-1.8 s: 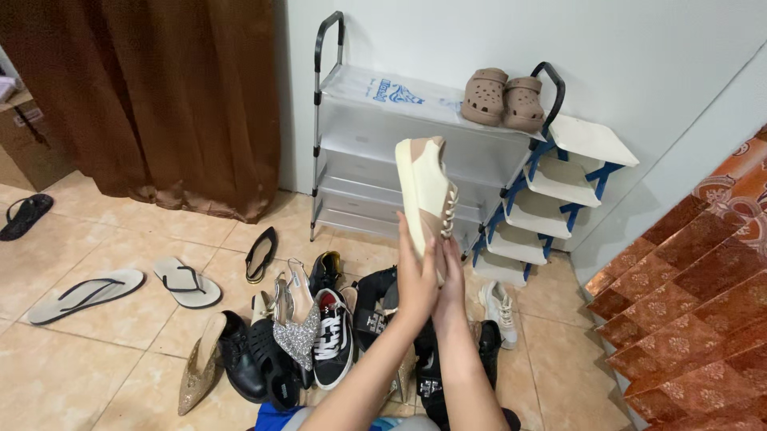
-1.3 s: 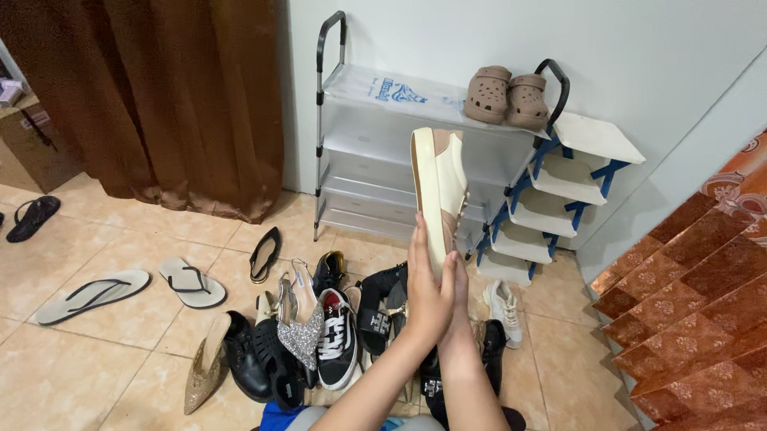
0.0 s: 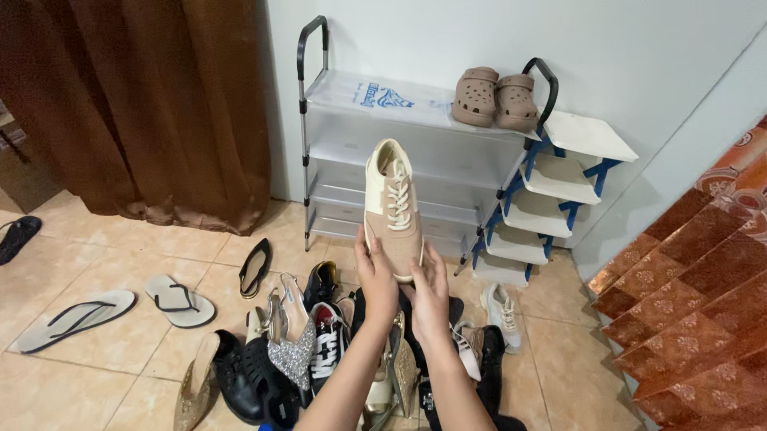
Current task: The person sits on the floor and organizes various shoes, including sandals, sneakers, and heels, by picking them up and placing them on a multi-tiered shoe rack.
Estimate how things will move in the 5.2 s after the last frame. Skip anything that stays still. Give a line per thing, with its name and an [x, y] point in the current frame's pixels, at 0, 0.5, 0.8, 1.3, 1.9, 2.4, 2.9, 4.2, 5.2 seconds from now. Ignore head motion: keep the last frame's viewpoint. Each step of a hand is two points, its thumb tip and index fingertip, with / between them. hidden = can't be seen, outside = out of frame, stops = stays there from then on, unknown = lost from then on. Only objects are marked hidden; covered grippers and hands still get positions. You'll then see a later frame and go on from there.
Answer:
beige and cream lace-up sneaker: [393, 210] [409, 135] [405, 105] [406, 114] [404, 117] [404, 116] [409, 111] [409, 111] hidden
left hand: [375, 243]/[365, 228] [409, 158]/[383, 142] [412, 125]/[383, 105] [410, 132]/[385, 117] [409, 136]/[385, 122] [408, 136]/[383, 120] [394, 157]/[383, 137] [367, 370]/[352, 345] [341, 358]/[328, 335]
right hand: [415, 262]/[425, 243] [424, 167]/[428, 162] [415, 127]/[421, 128] [412, 129]/[416, 132] [409, 131]/[416, 131] [411, 128]/[417, 129] [400, 152]/[408, 133] [414, 362]/[431, 341] [345, 358]/[356, 332]

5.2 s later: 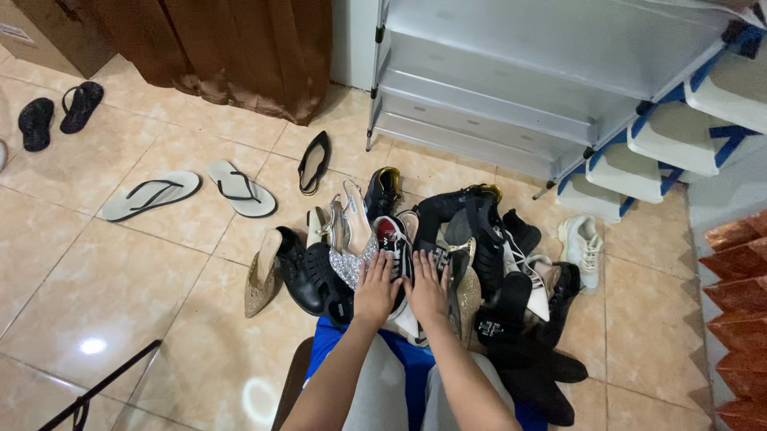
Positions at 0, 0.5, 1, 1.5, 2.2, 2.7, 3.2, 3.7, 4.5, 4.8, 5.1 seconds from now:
black sneaker with white laces and red lining: [391, 245] [391, 245] [391, 245] [391, 245] [391, 245] [393, 263] [376, 254] [329, 236] [384, 232] [388, 240] [388, 240]
black slide sandal with silver emblem: [433, 251] [433, 251] [433, 251] [433, 251] [433, 251] [433, 251] [433, 251] [433, 251] [433, 251] [421, 236] [422, 239]
left hand: [401, 279]/[389, 252] [411, 269]/[401, 243] [414, 268]/[406, 244] [405, 277]/[412, 257] [430, 296]/[437, 285] [405, 282]/[409, 262] [360, 250]/[355, 238] [299, 236]/[290, 228] [420, 268]/[418, 242] [430, 293]/[434, 244] [427, 290]/[428, 262]
right hand: [405, 277]/[418, 253] [409, 269]/[412, 247] [421, 268]/[431, 249] [450, 290]/[430, 254] [459, 292]/[460, 280] [466, 292]/[459, 272] [464, 290]/[462, 281] [464, 288]/[461, 278] [492, 298]/[511, 280] [489, 292]/[520, 276] [483, 287]/[511, 267]

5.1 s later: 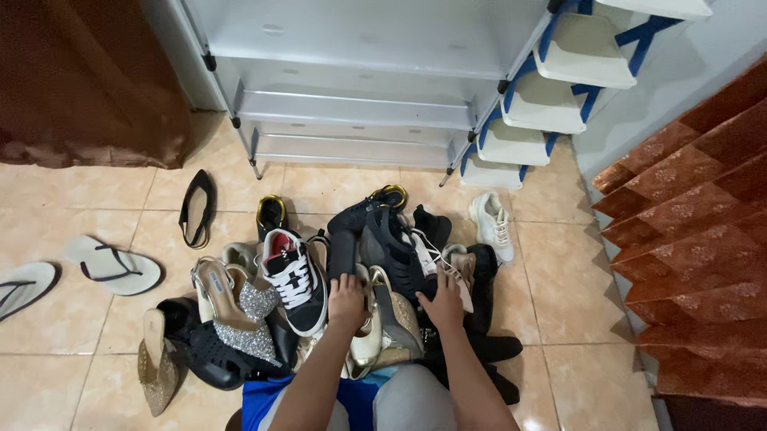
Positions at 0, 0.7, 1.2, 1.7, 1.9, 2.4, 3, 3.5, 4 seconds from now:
black slide sandal with silver emblem: [343, 263] [359, 294] [363, 283] [360, 330] [362, 326] [422, 331] [402, 331] [421, 339] [424, 332]
black mesh sneaker: [394, 248] [394, 248] [394, 248] [417, 254] [465, 267] [467, 260] [456, 236] stops
black sneaker with dark gray sole: [373, 245] [373, 245] [373, 245] [373, 245] [373, 245] [373, 245] [385, 248] [430, 248] [437, 250]
left hand: [364, 313]/[357, 283] [338, 318]/[335, 313] [379, 317]/[356, 290] [378, 372]/[360, 361] [381, 374]/[371, 357] [453, 354]/[441, 343] [428, 361]/[419, 356] [449, 364]/[434, 349] [457, 351]/[445, 331]
right hand: [418, 294]/[440, 265] [488, 321]/[521, 327] [479, 300]/[496, 291] [434, 260]/[438, 252] [474, 274]/[482, 269] [485, 264]/[502, 263] [378, 272]/[400, 240] [426, 266]/[452, 247] [431, 271]/[462, 251]

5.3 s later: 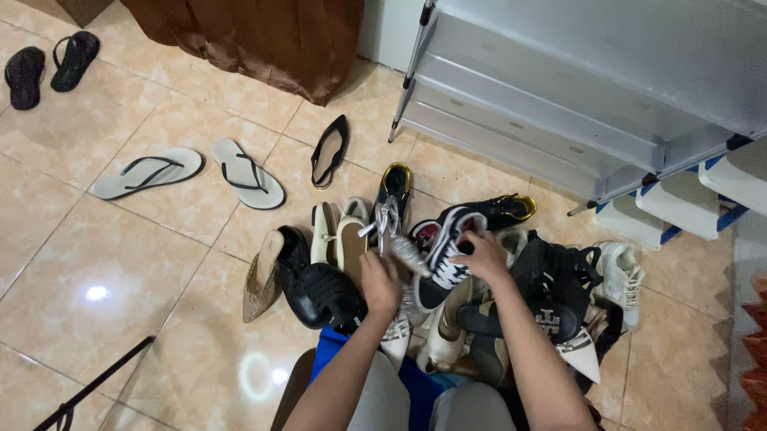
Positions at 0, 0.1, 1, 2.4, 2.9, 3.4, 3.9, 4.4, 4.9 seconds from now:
beige and cream lace-up sneaker: [351, 245] [351, 245] hidden [540, 252] [652, 268] [714, 256] [657, 329] [635, 222] [742, 205]
black sneaker with white laces and red lining: [449, 260] [462, 261] [486, 238] stops
silver glitter slingback heel: [399, 239] [417, 246] [429, 256] stops
cream block-heel slingback: [322, 233] [322, 233] [326, 230] [308, 276] stops
left hand: [391, 263]/[379, 255] [402, 263]/[391, 252] [336, 250]/[336, 243] [494, 248]/[498, 242] [537, 251]/[547, 234] [566, 248]/[584, 214] [556, 236]/[612, 209] [549, 227]/[515, 188] [606, 230]/[607, 179]
right hand: [450, 261]/[463, 237] [466, 262]/[481, 236] [372, 252]/[380, 233] [539, 248]/[540, 224] [558, 322]/[661, 293] [661, 353]/[728, 305] [672, 304]/[705, 261] [620, 286]/[622, 263] [661, 270]/[692, 241]

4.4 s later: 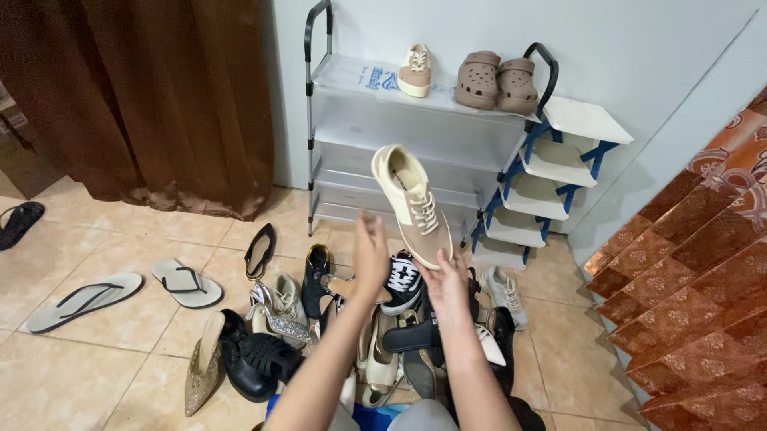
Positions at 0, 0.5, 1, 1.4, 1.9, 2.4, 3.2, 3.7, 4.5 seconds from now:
beige and cream lace-up sneaker: [415, 72] [415, 72] [415, 72] [415, 72] [415, 72] [415, 72] [415, 72] [403, 72] [401, 82]
beige and cream lace-up sneaker: [413, 206] [434, 183] [483, 176] [444, 163] [391, 148] [433, 97] [434, 88] [430, 95] [427, 90]
left hand: [380, 220]/[366, 210] [416, 220]/[409, 196] [459, 211]/[454, 186] [427, 212]/[408, 187] [378, 199]/[362, 178] [418, 136]/[405, 124] [419, 100]/[415, 101] [409, 90]/[405, 93] [393, 99]/[385, 103]
right hand: [441, 252]/[445, 244] [448, 233]/[462, 218] [489, 231]/[505, 212] [448, 214]/[460, 199] [402, 197]/[414, 183] [426, 146]/[445, 135] [434, 116]/[448, 114] [434, 116]/[444, 112] [422, 121]/[430, 112]

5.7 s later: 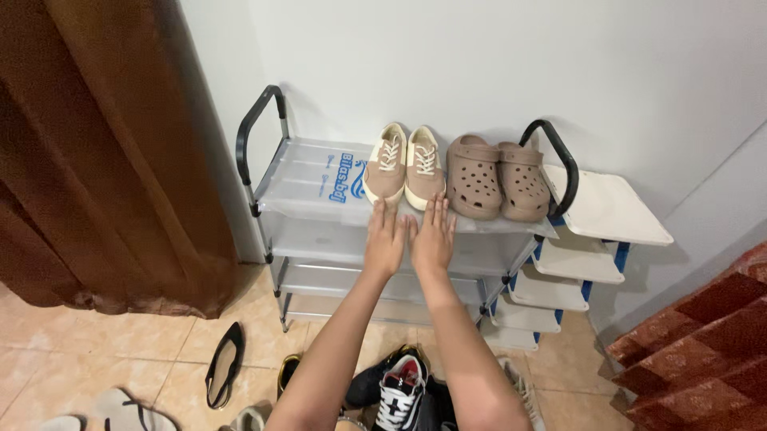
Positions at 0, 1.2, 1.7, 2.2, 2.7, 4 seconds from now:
left hand: [403, 220]/[390, 202] outside outside outside outside outside
right hand: [410, 217]/[435, 196] outside outside outside outside outside

